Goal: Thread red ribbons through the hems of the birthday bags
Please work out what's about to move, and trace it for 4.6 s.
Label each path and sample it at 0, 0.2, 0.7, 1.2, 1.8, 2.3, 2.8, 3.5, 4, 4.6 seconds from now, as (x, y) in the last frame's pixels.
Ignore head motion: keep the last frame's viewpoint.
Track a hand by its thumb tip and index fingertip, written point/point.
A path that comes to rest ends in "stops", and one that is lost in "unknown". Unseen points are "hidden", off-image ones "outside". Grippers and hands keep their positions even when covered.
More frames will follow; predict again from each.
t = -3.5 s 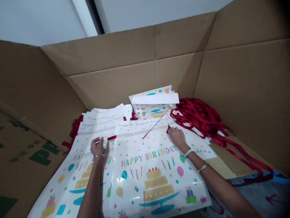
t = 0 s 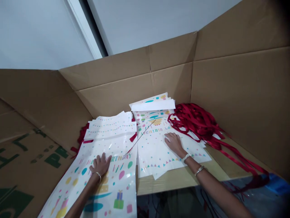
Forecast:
white Happy Birthday bag: (104, 173) (100, 165) (98, 158) stops
red satin ribbon: (174, 124) (174, 124) (174, 122) (169, 128) (145, 158) (122, 152) (99, 147) (105, 156) (105, 157) (103, 160)
thin wire threading needle: (141, 136) (141, 136) (141, 136) (141, 136) (141, 136) (141, 136) (141, 136) (141, 136) (142, 143) (131, 123)
left hand: (109, 153)/(103, 152) (104, 150)/(99, 149) (144, 140)/(144, 137) (151, 140)/(154, 142) (126, 137)/(125, 134) unknown
right hand: (166, 138)/(164, 136) (166, 138)/(165, 139) (178, 130)/(178, 127) (160, 135)/(159, 136) (147, 163)/(146, 165) unknown

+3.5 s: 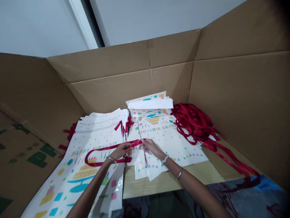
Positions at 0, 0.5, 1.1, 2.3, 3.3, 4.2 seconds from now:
thin wire threading needle: (142, 143) (139, 144) (126, 125) (140, 164) (139, 165) (132, 165)
left hand: (135, 148)/(133, 150) (133, 136)/(132, 139) (128, 136)/(126, 140) (128, 135)/(128, 141) (129, 135)/(130, 139) unknown
right hand: (141, 139)/(141, 146) (147, 150)/(143, 153) (139, 113)/(137, 113) (137, 143)/(137, 144) (135, 145)/(134, 147) (135, 143)/(134, 145)

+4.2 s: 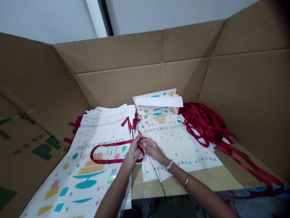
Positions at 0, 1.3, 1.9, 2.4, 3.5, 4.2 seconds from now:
red satin ribbon: (105, 157) (117, 144) (116, 145) (116, 147) hidden (119, 145)
thin wire threading needle: (153, 167) (107, 158) (104, 169) (105, 171) hidden (83, 175)
right hand: (144, 141)/(142, 142) (146, 152)/(147, 153) (147, 148)/(148, 153) (147, 146)/(149, 153) (140, 159)/(140, 154) (141, 164)/(140, 156)

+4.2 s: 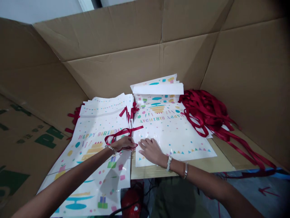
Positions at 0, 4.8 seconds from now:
right hand: (139, 151)/(138, 144) (141, 141)/(141, 128)

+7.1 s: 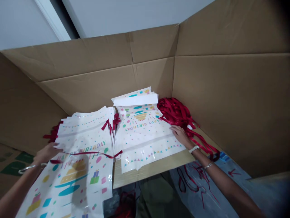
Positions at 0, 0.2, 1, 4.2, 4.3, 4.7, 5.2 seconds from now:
white Happy Birthday bag: (146, 138) (146, 139) (146, 139) (140, 156) (140, 156) (138, 157) (134, 159)
red satin ribbon: (99, 157) (96, 157) (95, 161) hidden hidden (163, 106) (173, 83)
right hand: (174, 131)/(169, 129) (182, 134)/(176, 132) (180, 137)/(174, 133) unknown

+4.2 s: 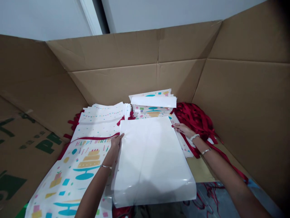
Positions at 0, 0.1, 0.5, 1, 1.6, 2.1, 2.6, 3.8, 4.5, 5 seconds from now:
white Happy Birthday bag: (150, 159) (151, 159) (147, 158) (143, 159) (137, 161) (136, 158) (137, 158) (135, 158) (115, 150) (115, 149)
red satin ribbon: hidden hidden (183, 112) (202, 89) (200, 89) (179, 128) (174, 129) (173, 127) (175, 138) (176, 139)
left hand: (124, 134)/(120, 137) (124, 134)/(120, 137) (116, 136)/(112, 139) (117, 134)/(113, 136) (116, 131)/(113, 133) (106, 126)/(101, 128) (153, 127)/(153, 129) (153, 127)/(153, 130) (154, 135)/(153, 134) (157, 134)/(154, 134)

